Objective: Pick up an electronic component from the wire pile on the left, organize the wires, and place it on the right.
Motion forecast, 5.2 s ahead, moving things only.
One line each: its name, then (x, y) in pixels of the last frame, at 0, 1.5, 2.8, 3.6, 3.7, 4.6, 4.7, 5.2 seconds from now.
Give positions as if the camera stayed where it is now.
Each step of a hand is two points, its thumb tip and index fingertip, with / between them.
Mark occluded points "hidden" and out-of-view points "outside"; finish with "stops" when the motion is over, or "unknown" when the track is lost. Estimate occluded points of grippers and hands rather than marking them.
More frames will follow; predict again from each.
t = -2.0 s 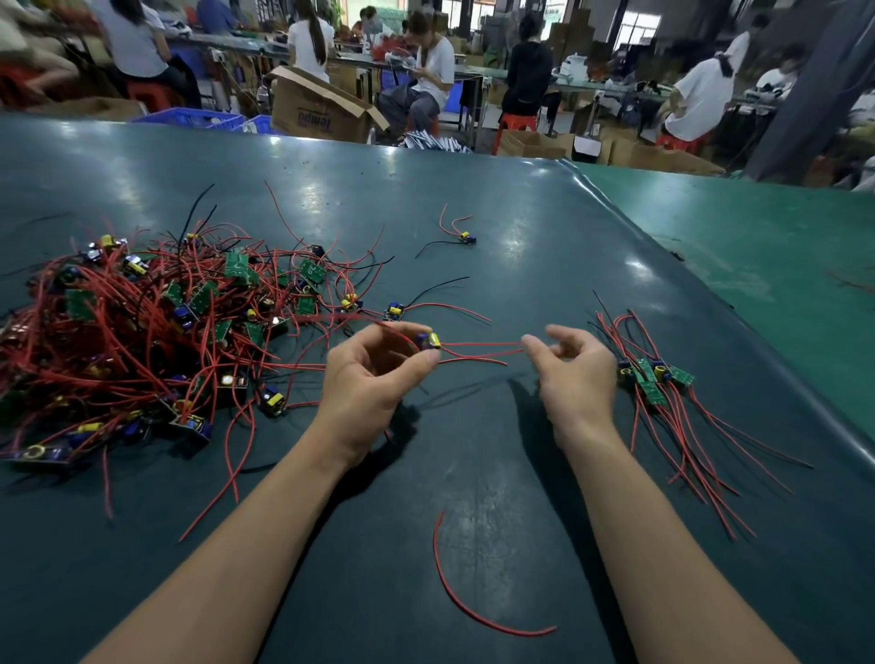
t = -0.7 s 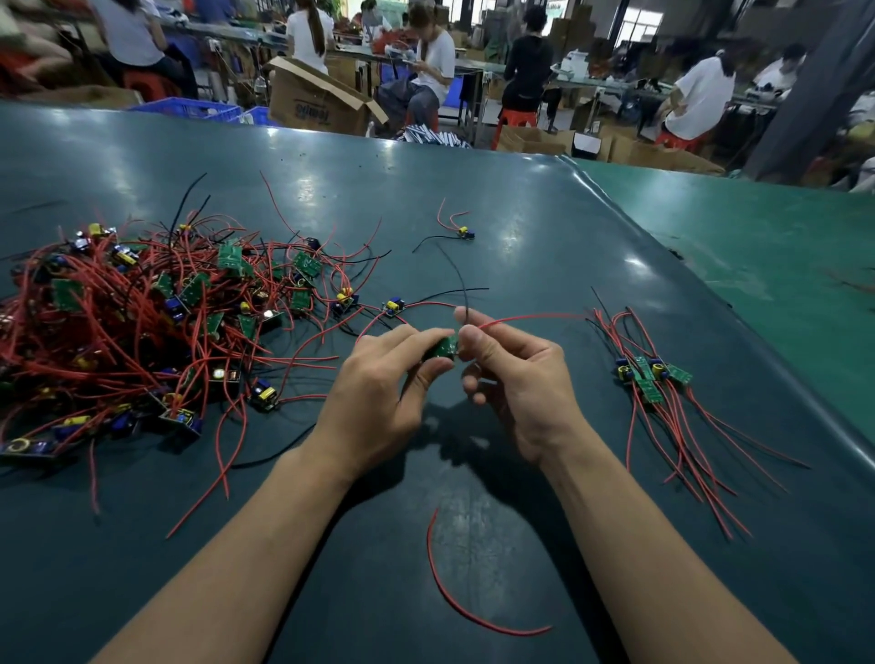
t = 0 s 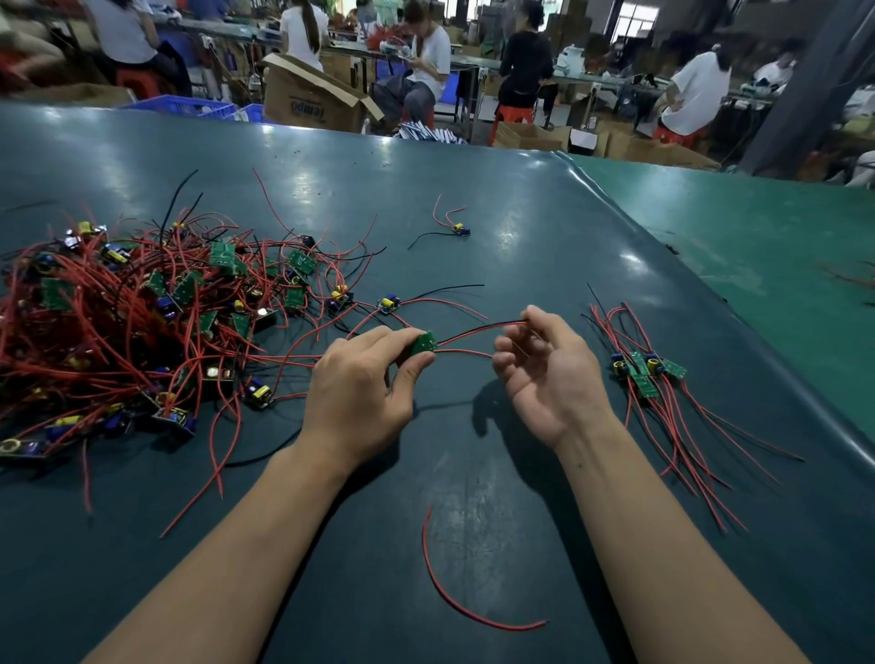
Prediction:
small green circuit board with red and black wires: (421, 344) (442, 362) (437, 364) (436, 366) (434, 362) (441, 361) (441, 354) (465, 334)
left hand: (426, 352)/(420, 337) (443, 371)/(440, 356) (440, 375)/(437, 357) (437, 374)/(435, 357) (435, 372)/(435, 354) (448, 370)/(445, 352) (443, 361)/(441, 337) (423, 345)/(421, 334)
right hand: (518, 310)/(519, 321) (471, 329)/(463, 345) (527, 337)/(515, 313) (534, 315)/(527, 319) (516, 305)/(506, 329) (545, 312)/(529, 317) (565, 301)/(542, 309) (476, 313)/(467, 363)

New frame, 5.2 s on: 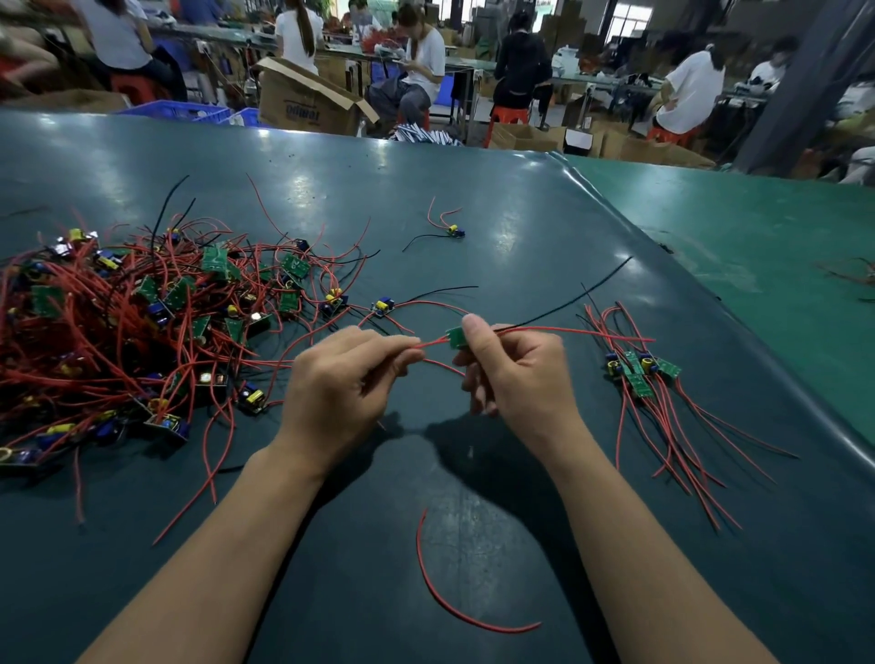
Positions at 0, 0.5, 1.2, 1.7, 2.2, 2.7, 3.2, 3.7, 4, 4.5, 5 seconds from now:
small green circuit board with red and black wires: (458, 337) hidden hidden (589, 380) stops
small green circuit board with red and black wires: (215, 259) (215, 259) (215, 259) (215, 259) (340, 292) (484, 329) (446, 358) (427, 343) stops
left hand: (415, 348)/(414, 337) (323, 321)/(313, 310) (311, 351)/(308, 353) (256, 306)/(178, 249) (240, 275)/(194, 262) (466, 335)/(476, 305) (442, 355)/(434, 339) (411, 347)/(403, 332) (416, 345)/(414, 340) (433, 368)/(428, 346) (435, 361)/(428, 350)
right hand: (469, 316)/(460, 365) (619, 312)/(574, 338) (537, 317)/(511, 343) (521, 316)/(499, 345) (512, 320)/(491, 353) (488, 314)/(455, 327) (447, 339)/(466, 343) (450, 343)/(454, 339) (458, 335)/(453, 332) (446, 341)/(438, 352) (515, 314)/(509, 325)

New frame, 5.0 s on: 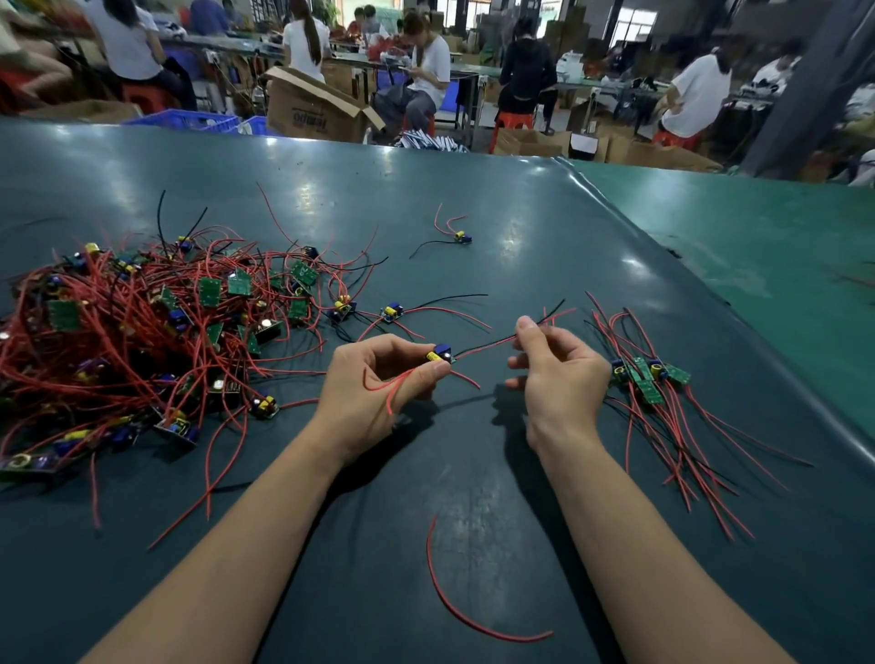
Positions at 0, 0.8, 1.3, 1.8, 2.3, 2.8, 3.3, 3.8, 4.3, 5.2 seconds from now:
small green circuit board with red and black wires: (440, 355) (434, 347) (435, 342) (411, 337) (439, 346) (451, 359) (451, 355) (460, 339) (541, 317) hidden
left hand: (445, 369)/(437, 358) (441, 363)/(434, 352) (438, 359)/(430, 344) (410, 344)/(394, 327) (440, 351)/(439, 323) (450, 364)/(452, 337) (452, 358)/(451, 330) (452, 365)/(427, 293) (390, 320)/(393, 321) (358, 304)/(326, 322)
right hand: (524, 321)/(518, 332) (535, 310)/(525, 320) (558, 317)/(540, 327) (421, 354)/(419, 317) (477, 314)/(476, 332) (547, 305)/(540, 318) (569, 300)/(551, 315) (456, 340)/(466, 354) (536, 308)/(522, 347) (562, 327)/(542, 335)

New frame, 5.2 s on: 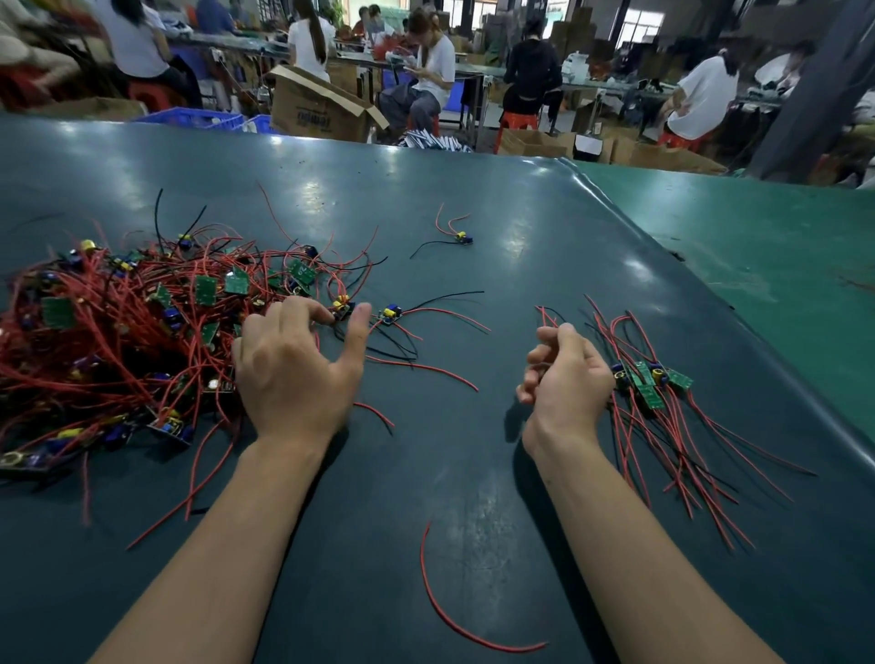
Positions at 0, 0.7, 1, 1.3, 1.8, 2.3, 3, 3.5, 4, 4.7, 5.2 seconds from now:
wired circuit board with blue and yellow parts: (172, 318) (198, 323) (209, 325) (218, 328) (335, 336) (459, 344) (430, 343) (443, 351) (450, 361) (458, 372) (458, 373)
left hand: (354, 304)/(321, 321) (240, 287)/(201, 291) (205, 311)/(164, 293) (221, 328)/(216, 306) (403, 332)/(419, 315) (457, 367)/(440, 339) (395, 326)/(397, 321) (443, 360)/(440, 341) (463, 373)/(454, 362) (460, 384)/(461, 375) (459, 385)/(461, 378)
right hand: (560, 329)/(540, 338) (547, 329)/(530, 337) (550, 331)/(532, 338) (548, 329)/(530, 338) (467, 315)/(429, 344) (468, 333)/(469, 334) (450, 353)/(450, 346) (455, 340)/(457, 351) (471, 326)/(463, 347) (540, 315)/(530, 341) (544, 315)/(525, 327)

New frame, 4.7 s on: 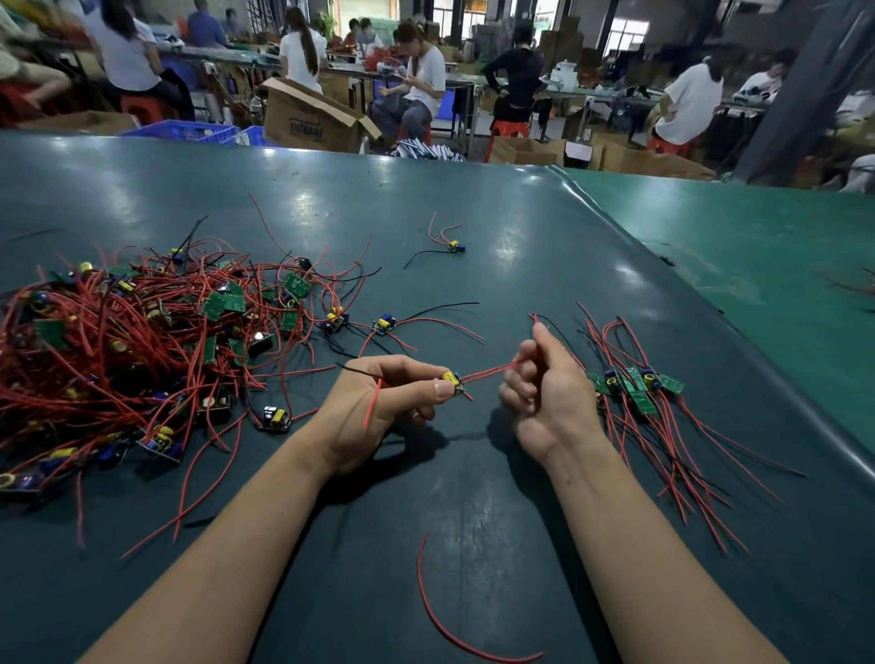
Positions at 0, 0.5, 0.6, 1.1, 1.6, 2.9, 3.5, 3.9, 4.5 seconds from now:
wired circuit board with blue and yellow parts: (453, 382) (453, 384) (453, 383) (443, 365) (446, 375) (422, 359) (452, 378) (448, 384) (451, 386)
left hand: (455, 395)/(456, 385) (454, 396)/(456, 388) (454, 396)/(456, 388) (443, 375)/(447, 365) (449, 391)/(447, 379) (428, 371)/(425, 343) (469, 390)/(450, 365) (468, 396)/(446, 371) (470, 397)/(448, 375)
right hand: (533, 324)/(523, 350) (537, 323)/(518, 336) (539, 326)/(524, 331) (478, 331)/(459, 356) (549, 326)/(535, 342) (444, 346)/(428, 334) (508, 327)/(512, 324) (508, 330)/(514, 337) (534, 320)/(547, 344)

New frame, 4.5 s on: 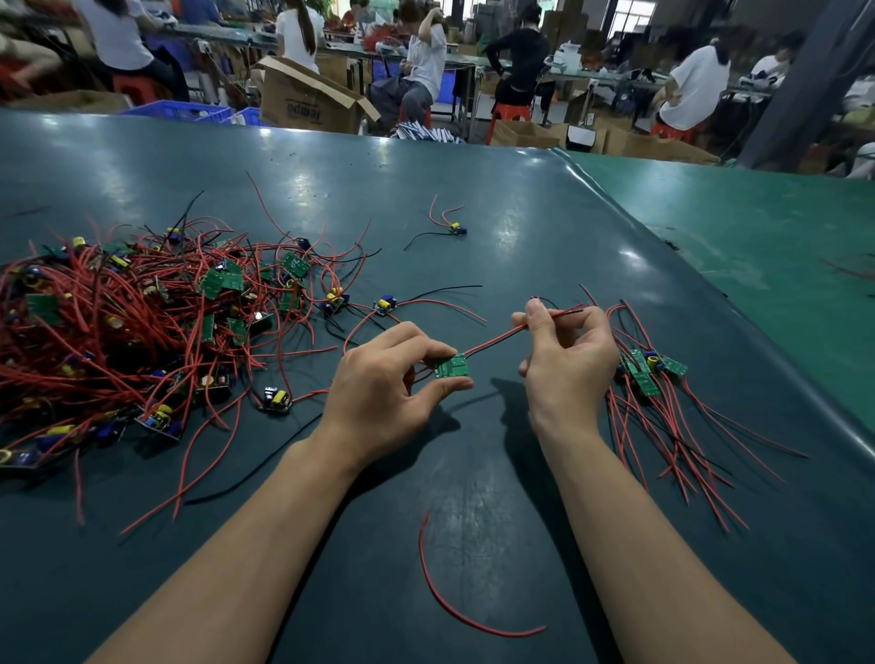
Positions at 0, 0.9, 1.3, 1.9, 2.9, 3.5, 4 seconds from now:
wired circuit board with blue and yellow parts: (453, 367) (431, 347) (455, 351) hidden (601, 365) stops
left hand: (472, 377)/(450, 355) (451, 358)/(435, 333) (435, 351)/(432, 345) (330, 293)/(326, 307) (271, 279)/(258, 264) (286, 342)/(256, 322) (289, 293)/(244, 324)
right hand: (538, 301)/(550, 324) (478, 315)/(462, 340) (454, 336)/(454, 362) (582, 312)/(579, 328) (506, 317)/(487, 340) (433, 362)/(427, 370) (436, 353)/(428, 365)

